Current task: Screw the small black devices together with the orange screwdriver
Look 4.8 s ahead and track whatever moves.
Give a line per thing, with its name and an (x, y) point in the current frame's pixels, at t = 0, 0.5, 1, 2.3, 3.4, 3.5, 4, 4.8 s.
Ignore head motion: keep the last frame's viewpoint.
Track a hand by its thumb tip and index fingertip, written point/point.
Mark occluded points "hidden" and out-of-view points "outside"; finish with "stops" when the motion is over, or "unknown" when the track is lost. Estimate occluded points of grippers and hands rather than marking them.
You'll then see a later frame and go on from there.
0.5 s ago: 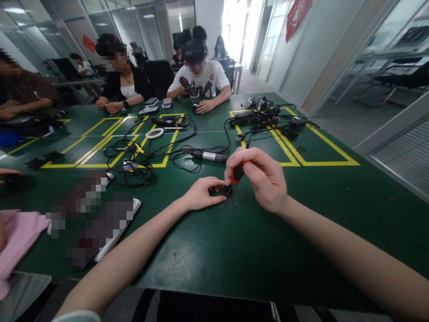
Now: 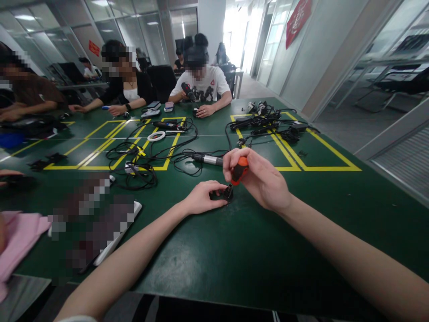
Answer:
orange and black screwdriver: (239, 171) (242, 168) (242, 166) (245, 173) (245, 166) (245, 168) (244, 173) (247, 168)
left hand: (227, 204)/(229, 193) (227, 204)/(230, 192) (227, 203)/(229, 191) (224, 191)/(229, 192) stops
right hand: (245, 155)/(235, 167) (248, 152)/(240, 166) (246, 151)/(239, 165) (251, 154)/(240, 176) (252, 151)/(241, 165) (251, 150)/(239, 168) (249, 159)/(240, 172) (250, 150)/(242, 177)

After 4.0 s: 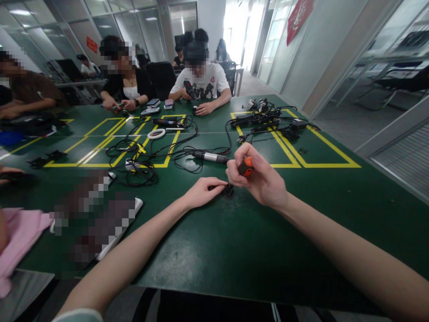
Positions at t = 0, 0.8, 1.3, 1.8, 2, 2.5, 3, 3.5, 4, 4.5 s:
right hand: (251, 154)/(241, 168) (251, 145)/(243, 172) (251, 145)/(243, 172) (251, 146)/(240, 174) (258, 146)/(243, 173) (256, 143)/(242, 172) (256, 143)/(238, 169) (257, 139)/(240, 167) (260, 138)/(241, 169) (264, 137)/(241, 171)

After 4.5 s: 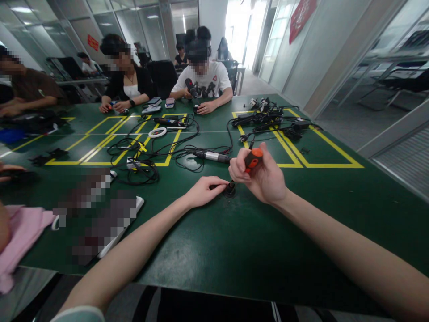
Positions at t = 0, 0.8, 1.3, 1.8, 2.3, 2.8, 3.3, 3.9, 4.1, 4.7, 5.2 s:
orange and black screwdriver: (251, 162) (249, 161) (247, 158) (244, 163) (244, 163) (243, 161) stops
right hand: (267, 136)/(243, 170) (260, 142)/(242, 167) (254, 145)/(241, 160) (232, 159)/(240, 168) (235, 159)/(239, 160) (230, 162)/(237, 164) (224, 160)/(238, 163) (232, 163)/(230, 161) (224, 161)/(235, 163) (233, 163)/(234, 162) (231, 166)/(232, 163)

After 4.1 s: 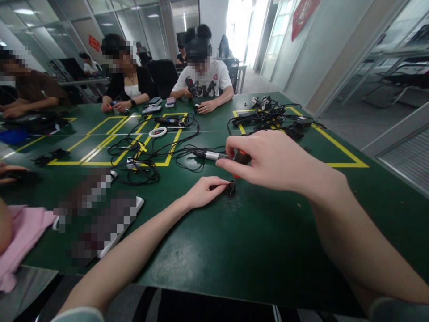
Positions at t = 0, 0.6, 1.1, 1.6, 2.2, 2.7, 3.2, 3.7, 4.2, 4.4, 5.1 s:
left hand: (226, 186)/(232, 187) (226, 186)/(232, 187) (226, 186)/(232, 187) (226, 186)/(232, 186) (226, 186)/(232, 186) (226, 186)/(232, 186) (226, 186)/(233, 186) (226, 186)/(232, 187) (226, 186)/(232, 188) (223, 190)/(232, 187) (229, 199)/(232, 187)
right hand: (224, 161)/(235, 163) (233, 163)/(234, 162) (231, 166)/(232, 163) (223, 160)/(238, 165) (234, 160)/(236, 160) (229, 163)/(233, 161) (225, 160)/(236, 163) (227, 157)/(235, 161) (230, 158)/(232, 159) (225, 163)/(232, 160) (230, 163)/(229, 158)

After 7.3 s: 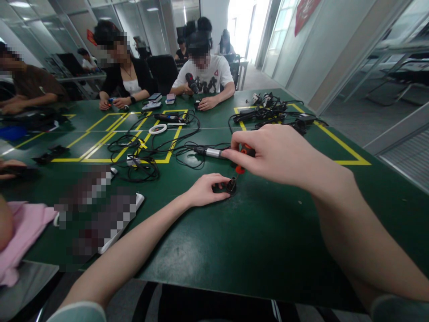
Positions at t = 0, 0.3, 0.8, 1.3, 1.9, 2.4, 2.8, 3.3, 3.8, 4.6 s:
right hand: (226, 152)/(237, 157) (226, 160)/(234, 159) (228, 155)/(236, 159) (231, 153)/(235, 156) (234, 158)/(235, 155) (230, 156)/(237, 156) (230, 157)/(236, 156) (230, 156)/(237, 157) (228, 157)/(239, 159) (235, 155)/(237, 156)

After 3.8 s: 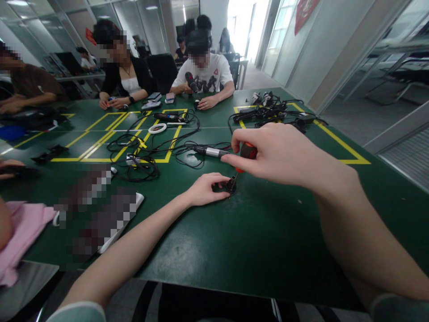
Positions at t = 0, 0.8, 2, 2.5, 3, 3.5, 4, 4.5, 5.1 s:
orange and black screwdriver: (245, 156) (245, 156) (244, 158) (245, 164) (238, 161) (236, 164) (243, 152) stops
right hand: (228, 156)/(240, 158) (235, 155)/(237, 156) (246, 169)/(237, 165) (251, 171)/(245, 181) (224, 153)/(229, 153) (223, 139)/(240, 169) (229, 135)/(240, 151) (232, 140)/(239, 149) (230, 137)/(238, 150)

